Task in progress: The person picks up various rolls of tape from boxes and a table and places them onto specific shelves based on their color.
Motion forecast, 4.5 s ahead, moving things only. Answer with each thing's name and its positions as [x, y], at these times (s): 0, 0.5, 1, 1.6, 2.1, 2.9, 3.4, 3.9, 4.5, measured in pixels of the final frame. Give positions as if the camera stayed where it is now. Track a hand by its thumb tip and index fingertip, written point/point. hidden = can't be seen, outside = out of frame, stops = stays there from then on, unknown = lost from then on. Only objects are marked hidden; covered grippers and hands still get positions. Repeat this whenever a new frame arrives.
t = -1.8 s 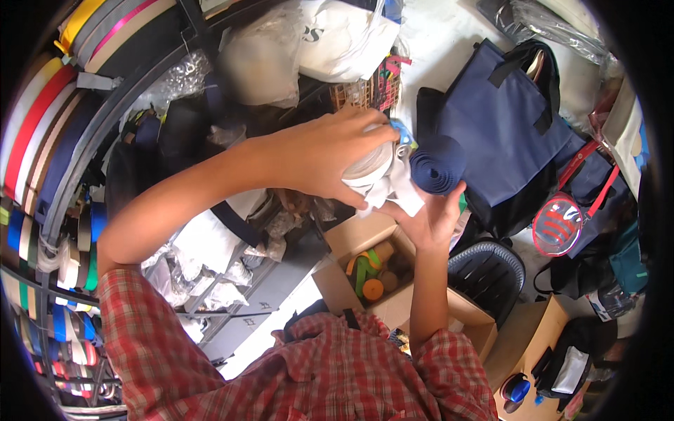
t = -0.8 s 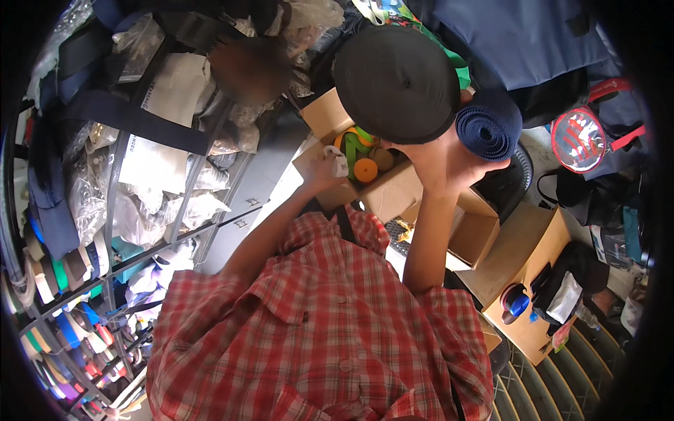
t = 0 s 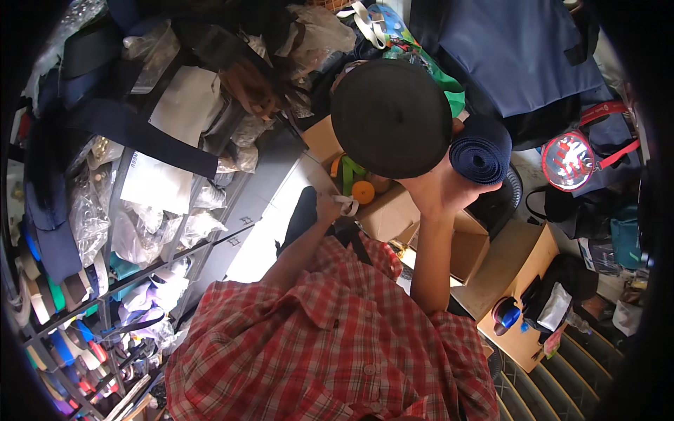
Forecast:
navy blue webbing roll: [480, 151] [476, 145] [462, 122] outside [494, 44] [421, 186] [405, 205] [402, 193] [449, 113]
loose white tape roll: [345, 205] [345, 175] stops
large black webbing roll: [392, 117] [391, 113] [371, 103] hidden hidden hidden hidden hidden hidden
yellow-orange webbing roll: [362, 192] [362, 192] [362, 192] [362, 192] [362, 192] [362, 192] [355, 206] [362, 170] [336, 19]
left hand: [343, 200]/[332, 192] [346, 177]/[340, 171] [338, 139]/[318, 95] unknown
right hand: [505, 188]/[453, 113] [498, 181]/[442, 110] [494, 158]/[427, 90] unknown

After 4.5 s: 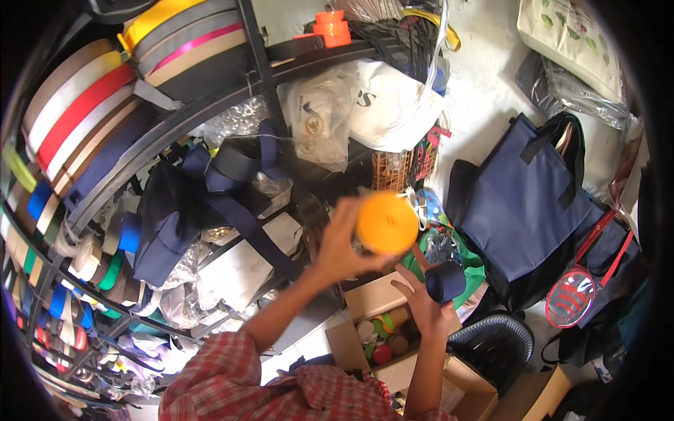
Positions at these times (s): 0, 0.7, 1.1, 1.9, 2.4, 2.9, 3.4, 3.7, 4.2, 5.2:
navy blue webbing roll: [444, 282] [411, 311] [403, 309] [429, 342] [415, 365] [410, 363] [386, 362] hidden hidden hidden
yellow-orange webbing roll: [386, 223] [301, 17] [297, 28] hidden hidden hidden hidden hidden hidden hidden
khaki webbing roll: [398, 344] [398, 344] [398, 344] [398, 344] [398, 344] [399, 344] [400, 344] [396, 323] [384, 318] [366, 343]
left hand: [387, 253]/[375, 199] [315, 28]/[278, 15] [306, 31]/[296, 25] [426, 157]/[421, 147] [396, 351]/[399, 339] [392, 349]/[401, 332] [395, 354]/[397, 340] [393, 329]/[392, 315] [380, 326]/[380, 311] [362, 334]/[367, 330]
right hand: [452, 305]/[432, 257] [418, 331]/[398, 292] [411, 328]/[392, 294] [433, 351]/[421, 338] [414, 371]/[410, 363] [407, 368]/[408, 362] [373, 358]/[386, 363] [369, 359]/[381, 358] [385, 347]/[394, 347] [392, 336]/[377, 334]

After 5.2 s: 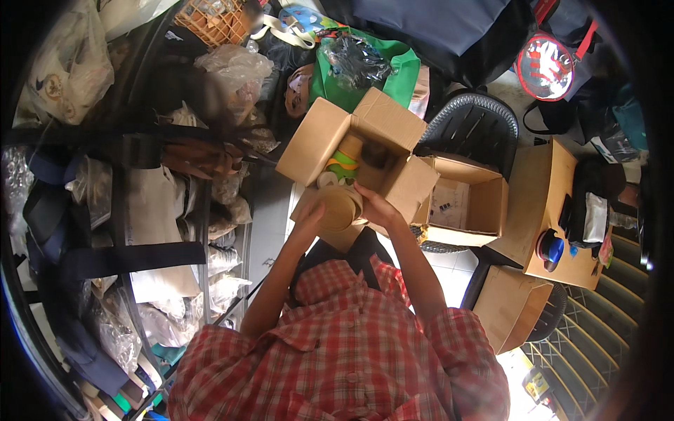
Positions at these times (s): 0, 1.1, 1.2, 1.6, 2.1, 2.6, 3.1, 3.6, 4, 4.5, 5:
khaki webbing roll: [336, 208] [279, 308] [280, 309] [285, 296] [281, 267] [259, 289] [220, 363] [228, 389] [233, 382] [204, 345] [157, 241]
light brown webbing roll: [353, 200] [374, 168] [370, 174] [363, 166] [366, 171] stops
left hand: [324, 203]/[327, 192] [283, 305]/[285, 297] [282, 307]/[282, 299] [290, 294]/[276, 282] [287, 261]/[280, 242] [232, 266]/[238, 252] [203, 342]/[205, 333] [208, 371]/[215, 358] [216, 359]/[212, 343] [183, 315]/[187, 290] [142, 201]/[147, 180]
right hand: [357, 181]/[341, 186] [376, 164]/[373, 164] [369, 176]/[379, 171] [356, 163]/[367, 155] [306, 228]/[301, 220] [272, 274]/[267, 246] [232, 340]/[215, 325] [241, 367]/[220, 359] [247, 362]/[228, 352] [226, 311]/[192, 276] [183, 211]/[154, 152]

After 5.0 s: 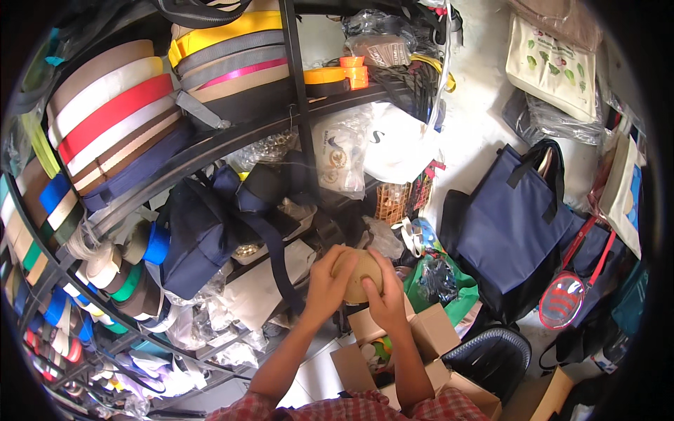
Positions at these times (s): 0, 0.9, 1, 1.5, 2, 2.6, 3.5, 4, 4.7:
khaki webbing roll: [357, 276] [335, 52] [328, 58] hidden hidden hidden hidden hidden hidden
light brown webbing roll: [399, 359] [399, 359] [399, 359] [399, 359] [399, 359] [402, 365] [241, 372] [198, 392] [213, 394]
left hand: [352, 258]/[352, 254] [317, 272]/[332, 262] [309, 289]/[325, 280] [322, 324]/[337, 322] [314, 379]/[319, 382] [305, 393]/[309, 395] [238, 356]/[239, 344] [190, 372]/[198, 366] [201, 390]/[207, 381]
right hand: [367, 278]/[375, 249] [325, 54]/[356, 54] [316, 60]/[348, 56] [346, 64]/[364, 62] [404, 351]/[411, 354] [400, 373]/[407, 373] [260, 373]/[261, 352] [221, 395]/[218, 370] [222, 395]/[221, 366]

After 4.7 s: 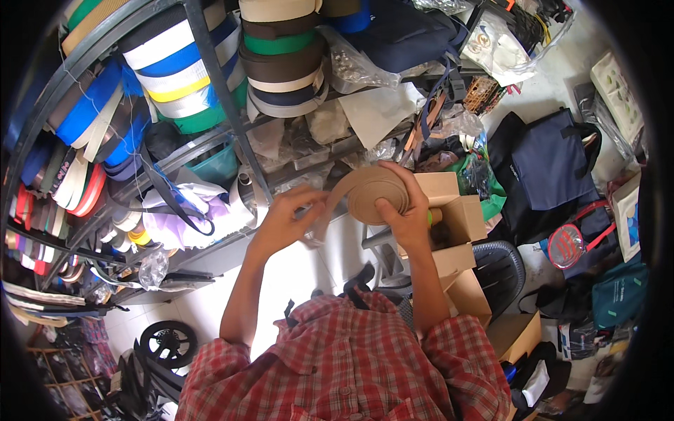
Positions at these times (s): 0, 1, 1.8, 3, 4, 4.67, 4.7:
light brown webbing roll: [377, 195] [335, 210] [374, 205] [498, 131] [493, 108] [507, 114] [509, 115]
left hand: [322, 205]/[329, 194] [306, 192]/[312, 173] [351, 197]/[352, 173] [476, 128]/[476, 112] [480, 95]/[479, 89] [496, 100]/[490, 92] [499, 101]/[491, 91]
right hand: [379, 200]/[387, 161] [369, 189]/[357, 173] [401, 178]/[389, 174] [502, 131]/[491, 125] [501, 122]/[487, 110] [490, 123]/[496, 112] [491, 123]/[497, 112]

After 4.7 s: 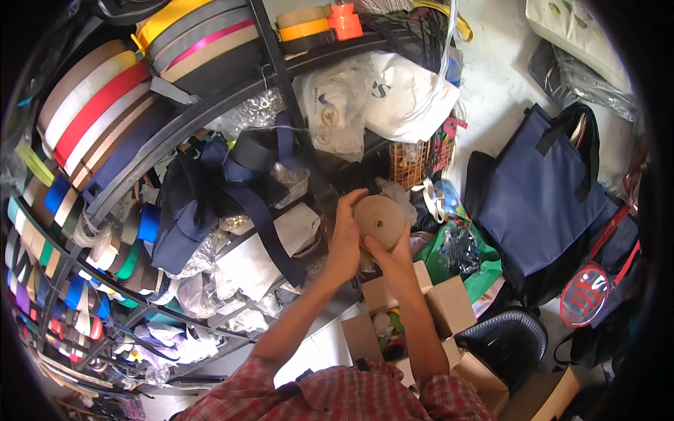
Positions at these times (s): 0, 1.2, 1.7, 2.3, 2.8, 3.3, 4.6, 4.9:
light brown webbing roll: [378, 222] [300, 7] hidden hidden hidden hidden hidden hidden
dark brown webbing roll: hidden hidden hidden [425, 322] [426, 331] [412, 321] [380, 143] [369, 127]
left hand: [355, 211]/[359, 189] outside [330, 5]/outside [394, 260]/[398, 241] [315, 387]/[316, 384] [341, 346]/[344, 341] [333, 57]/[343, 1] [318, 51]/[342, 1]
right hand: [367, 239]/[387, 208] [415, 299]/[403, 295] [403, 332]/[397, 334] [422, 325]/[426, 327] [420, 333]/[438, 332] [413, 323]/[421, 320] [385, 151]/[414, 126] [371, 130]/[397, 109]

